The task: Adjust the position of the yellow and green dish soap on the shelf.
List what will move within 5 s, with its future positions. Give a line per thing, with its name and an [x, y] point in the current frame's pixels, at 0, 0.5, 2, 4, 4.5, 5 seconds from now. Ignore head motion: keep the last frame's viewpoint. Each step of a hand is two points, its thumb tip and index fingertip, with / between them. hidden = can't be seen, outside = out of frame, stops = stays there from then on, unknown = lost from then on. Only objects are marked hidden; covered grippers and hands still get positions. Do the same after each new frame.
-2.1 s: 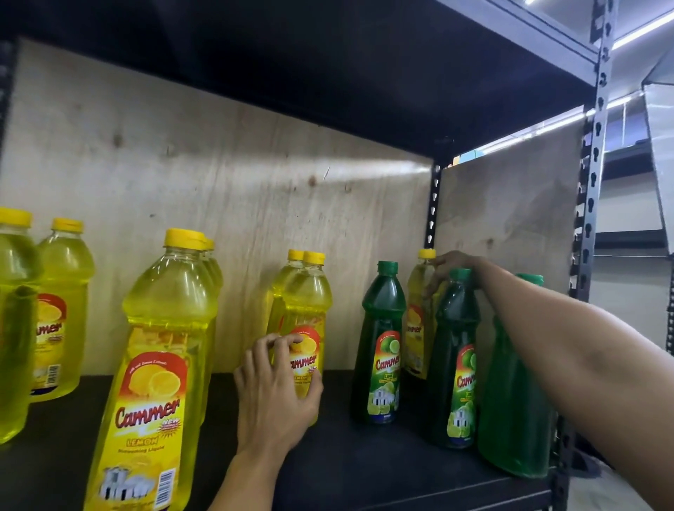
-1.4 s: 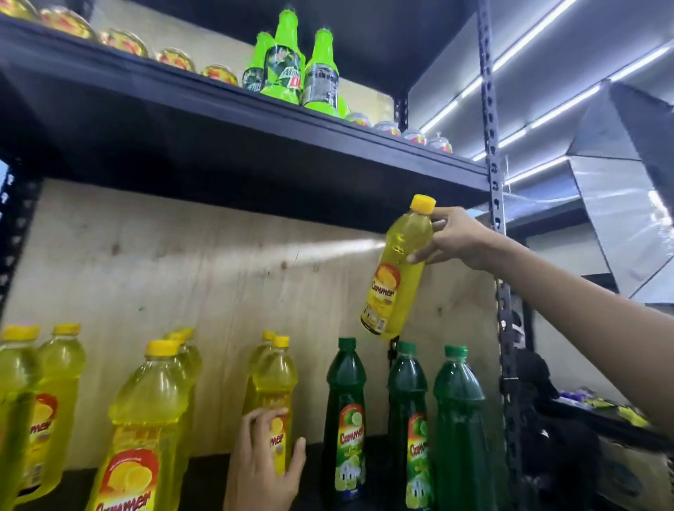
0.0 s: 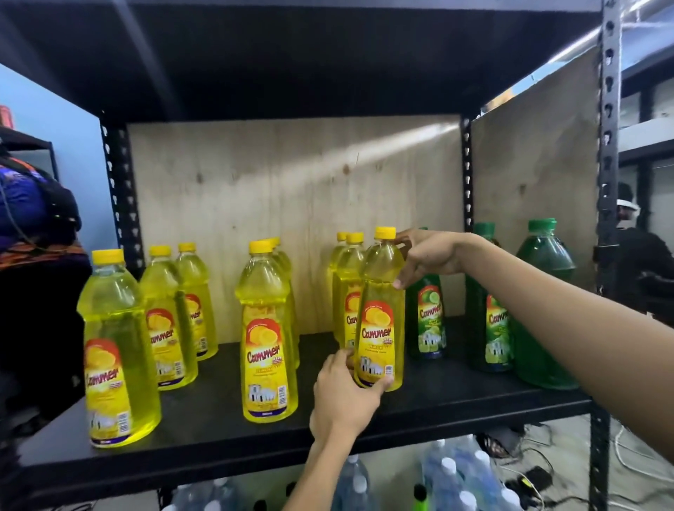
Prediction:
green dish soap bottle: [427, 300] [427, 300] [427, 300] [418, 278] [425, 278] [427, 279]
green dish soap bottle: [489, 306] [489, 306] [489, 306] [489, 306] [489, 306] [477, 294]
left hand: [395, 375]/[356, 350] [399, 379]/[349, 347] [448, 339]/[402, 318] unknown
right hand: [396, 287]/[372, 264] [374, 297]/[361, 258] [429, 269]/[425, 215] [416, 257]/[419, 222] [457, 255]/[442, 219] [469, 268]/[473, 220]

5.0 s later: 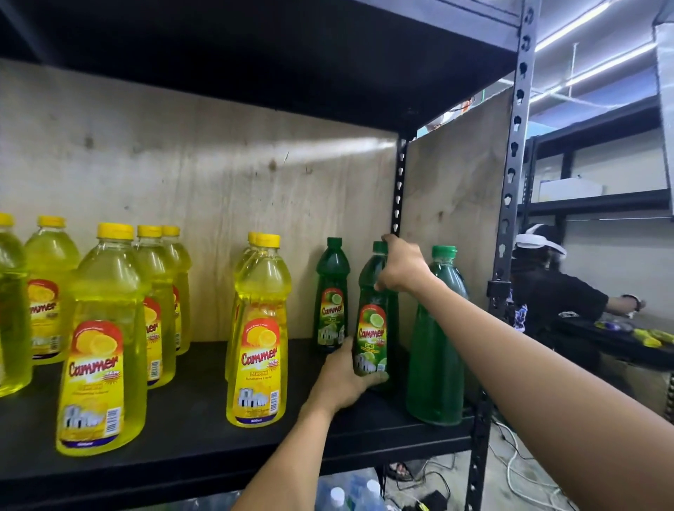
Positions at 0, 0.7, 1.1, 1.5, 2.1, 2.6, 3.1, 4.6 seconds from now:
green dish soap bottle: [376, 316] [357, 309] [349, 303] stops
green dish soap bottle: [438, 339] [438, 339] [438, 339] [438, 339] [438, 339] [438, 335] [392, 328] [375, 325]
left hand: [390, 379]/[368, 346] [373, 363]/[334, 331] [365, 357]/[331, 334] [364, 356]/[327, 333] [351, 371]/[321, 345] [452, 416]/[413, 370] [403, 389]/[371, 356] [385, 393]/[352, 356]
right hand: [373, 288]/[386, 238] [358, 297]/[361, 237] [355, 292]/[357, 236] [354, 292]/[357, 234] [352, 289]/[357, 243] [428, 287]/[458, 234] [381, 289]/[410, 236] [377, 313]/[386, 276]

